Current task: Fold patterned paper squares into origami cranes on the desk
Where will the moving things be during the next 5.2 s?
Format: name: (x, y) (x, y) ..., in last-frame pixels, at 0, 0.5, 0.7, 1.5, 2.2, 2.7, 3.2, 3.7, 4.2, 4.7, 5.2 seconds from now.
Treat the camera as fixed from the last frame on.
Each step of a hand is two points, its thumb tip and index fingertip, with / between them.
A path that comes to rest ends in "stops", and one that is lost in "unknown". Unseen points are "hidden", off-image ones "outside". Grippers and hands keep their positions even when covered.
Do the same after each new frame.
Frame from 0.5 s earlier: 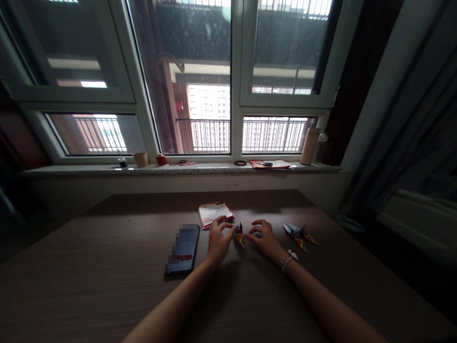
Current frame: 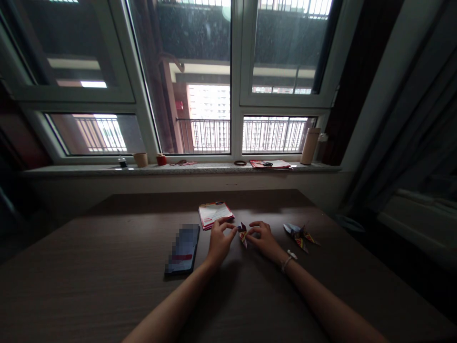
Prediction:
left hand: (236, 228)/(236, 228) (237, 232)/(238, 225) (238, 233)/(240, 234) (242, 237)/(240, 240) (242, 237)/(238, 233) (241, 233)/(236, 232) (241, 235)/(237, 238) (240, 238)/(239, 239) (243, 251)/(244, 239) stops
right hand: (245, 236)/(246, 237) (255, 230)/(252, 233) (252, 233)/(251, 238) (245, 242)/(246, 240) (246, 241)/(249, 244) (249, 237)/(250, 240) (250, 240)/(252, 242) (251, 242)/(253, 243) (251, 245)/(253, 247) (249, 242)/(252, 245) (250, 241)/(251, 242)

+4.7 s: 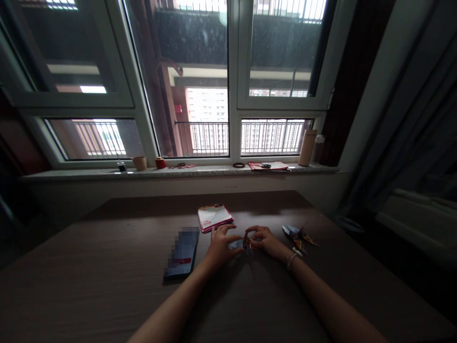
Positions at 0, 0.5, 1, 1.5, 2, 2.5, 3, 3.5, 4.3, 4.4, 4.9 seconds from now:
patterned origami crane: (245, 244) (244, 244) (243, 240) (244, 235) (268, 232) (286, 231) (284, 233) (275, 236) stops
left hand: (242, 250)/(242, 240) (241, 252)/(242, 240) (240, 247)/(240, 237) (242, 242)/(242, 233) (261, 238)/(262, 228) (276, 239)/(276, 228) (274, 242)/(274, 228) (256, 235)/(257, 226) (220, 231)/(219, 222) (222, 231)/(221, 224) (220, 229)/(222, 228)
right hand: (248, 244)/(252, 247) (249, 244)/(251, 244) (249, 245)/(246, 240) (249, 240)/(246, 237) (271, 238)/(267, 235) (287, 238)/(283, 236) (286, 241)/(282, 239) (272, 234)/(262, 227) (235, 224)/(227, 218) (233, 223)/(226, 218) (230, 223)/(229, 225)

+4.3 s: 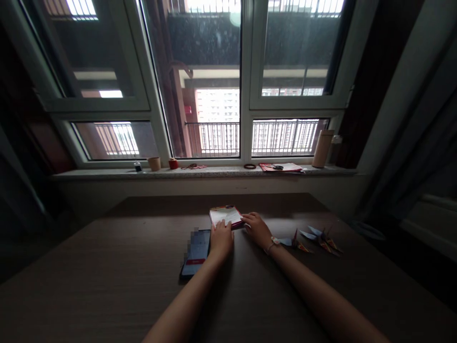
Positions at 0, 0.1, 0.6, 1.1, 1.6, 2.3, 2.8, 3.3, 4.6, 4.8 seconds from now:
white paper square with red patterned border: (226, 215) (226, 216) (227, 218) (228, 218) (233, 223) (252, 250) stops
left hand: (232, 232)/(231, 223) (234, 232)/(232, 225) (232, 230)/(233, 229) (230, 228)/(232, 229) (242, 231)/(242, 231) (252, 254)/(254, 246) (252, 254)/(255, 245) (254, 254)/(254, 238) (254, 253)/(247, 237) (253, 253)/(245, 236)
right hand: (247, 225)/(239, 219) (245, 225)/(238, 219) (242, 224)/(241, 227) (243, 225)/(241, 226) (253, 230)/(252, 232) (264, 249)/(262, 252) (266, 248)/(259, 243) (261, 254)/(253, 240) (258, 253)/(257, 237) (258, 253)/(261, 237)

